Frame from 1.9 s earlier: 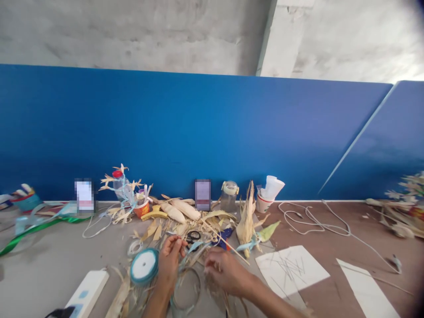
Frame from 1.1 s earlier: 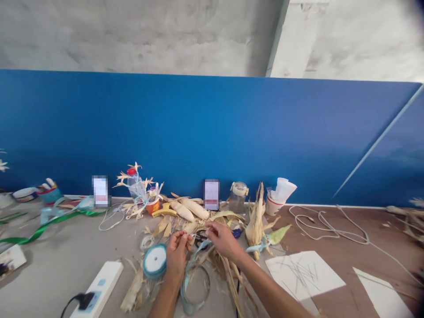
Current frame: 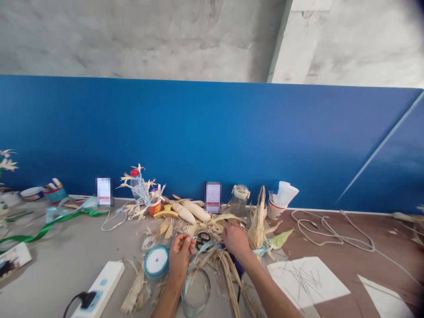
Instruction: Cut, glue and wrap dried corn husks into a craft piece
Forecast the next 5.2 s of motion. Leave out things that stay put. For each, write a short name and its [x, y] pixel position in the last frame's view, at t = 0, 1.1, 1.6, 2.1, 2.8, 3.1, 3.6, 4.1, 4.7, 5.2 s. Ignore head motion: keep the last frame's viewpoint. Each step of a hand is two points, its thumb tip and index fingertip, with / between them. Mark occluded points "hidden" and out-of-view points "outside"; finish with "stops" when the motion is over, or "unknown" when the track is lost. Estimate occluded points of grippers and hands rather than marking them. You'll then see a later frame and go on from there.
left hand: [191, 235]/[190, 236] [195, 242]/[193, 241] [199, 245]/[197, 244] [193, 243]/[192, 242] [194, 244]/[192, 243] [191, 240]/[188, 240] [193, 241]/[189, 241] [193, 238]/[189, 239] [197, 240]/[193, 240] [198, 241]/[195, 241]
right hand: [228, 229]/[225, 232] [198, 239]/[194, 248] [201, 240]/[204, 253] [214, 228]/[216, 244] [198, 241]/[204, 256] [217, 225]/[220, 241] [198, 238]/[198, 254] [217, 223]/[220, 241] [208, 233]/[205, 241] [205, 236]/[206, 242]

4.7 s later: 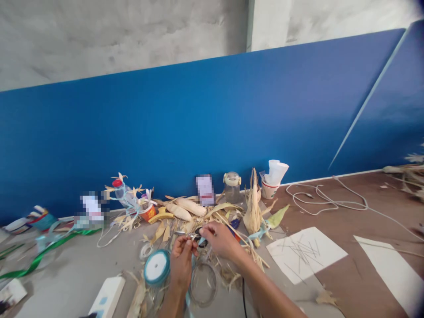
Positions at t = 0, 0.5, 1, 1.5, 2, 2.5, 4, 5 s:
left hand: [191, 239]/[189, 239] [193, 240]/[192, 240] [195, 241]/[193, 241] [195, 241]/[194, 242] [196, 243]/[196, 239] [193, 242]/[191, 242] [197, 246]/[198, 245] [185, 236]/[184, 236]
right hand: [203, 230]/[200, 238] [199, 234]/[201, 239] [198, 232]/[200, 237] [198, 236]/[199, 242] [198, 238]/[198, 242] [203, 230]/[204, 234] [201, 240]/[203, 245] [216, 229]/[215, 231]

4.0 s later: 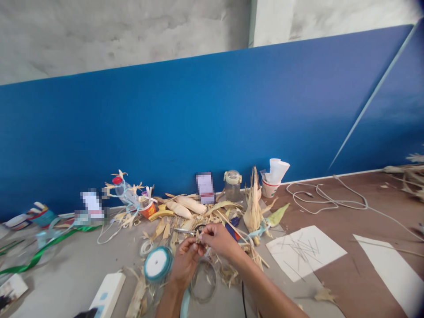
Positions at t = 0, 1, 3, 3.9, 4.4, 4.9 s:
thin corn husk craft stem: [189, 231] [184, 232] stops
blue hot glue gun: [233, 230] hidden [230, 233] [229, 232] [216, 228] [204, 245]
left hand: [198, 244]/[199, 243] [186, 234]/[185, 233] stops
right hand: [201, 238]/[203, 242] [216, 226]/[215, 229] [233, 241]/[236, 235] [232, 242]/[234, 233] [217, 242]/[209, 230] [202, 256]/[202, 250]

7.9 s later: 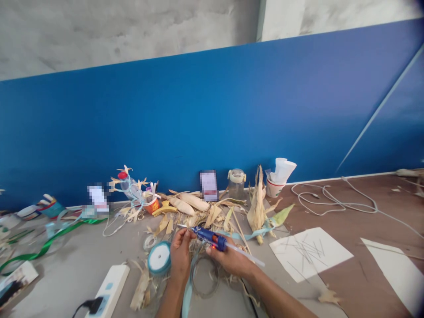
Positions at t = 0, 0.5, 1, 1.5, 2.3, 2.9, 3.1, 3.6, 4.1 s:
blue hot glue gun: [211, 238] [210, 239] [211, 240] [211, 240] [215, 237] [231, 232] [231, 233] [234, 238] [234, 238]
right hand: [209, 248]/[205, 244] [209, 250]/[206, 243] [209, 249]/[205, 245] [209, 251]/[206, 248] [211, 249]/[216, 247] [239, 242]/[240, 234] [237, 243]/[239, 233] [204, 229]/[202, 231] [196, 225]/[198, 230]

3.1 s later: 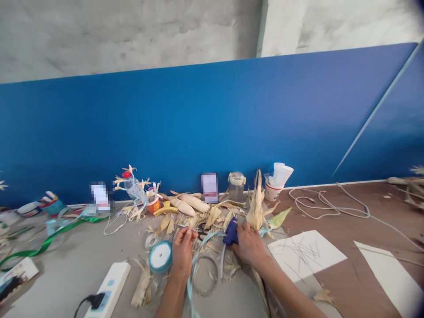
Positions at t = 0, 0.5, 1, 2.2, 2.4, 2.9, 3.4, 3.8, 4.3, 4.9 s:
left hand: [191, 230]/[190, 229] [192, 230]/[192, 230] [196, 232]/[196, 232] [198, 231]/[198, 234] [199, 231]/[198, 234] [197, 231]/[198, 232] [195, 232]/[196, 231] [195, 232]/[196, 231] [193, 231]/[194, 231] [198, 233]/[198, 234]
right hand: [236, 243]/[238, 234] [205, 228]/[203, 230] [197, 224]/[199, 229] [198, 225]/[201, 231] [199, 226]/[201, 232] [199, 230]/[200, 233] [200, 227]/[203, 234] [199, 228]/[202, 234] [197, 230]/[198, 233] [200, 231]/[201, 234]

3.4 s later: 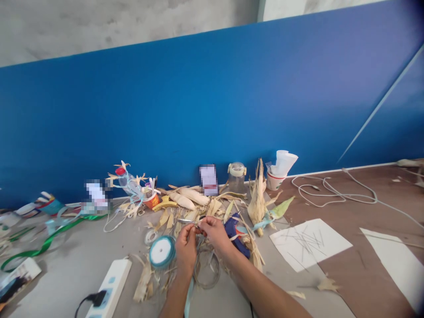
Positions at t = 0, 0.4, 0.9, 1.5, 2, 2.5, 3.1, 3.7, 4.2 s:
right hand: [199, 222]/[202, 228] [199, 223]/[202, 229] [196, 225]/[197, 227] [199, 226]/[200, 228] [197, 229]/[195, 231] [201, 227]/[202, 229] [198, 233]/[196, 237] stops

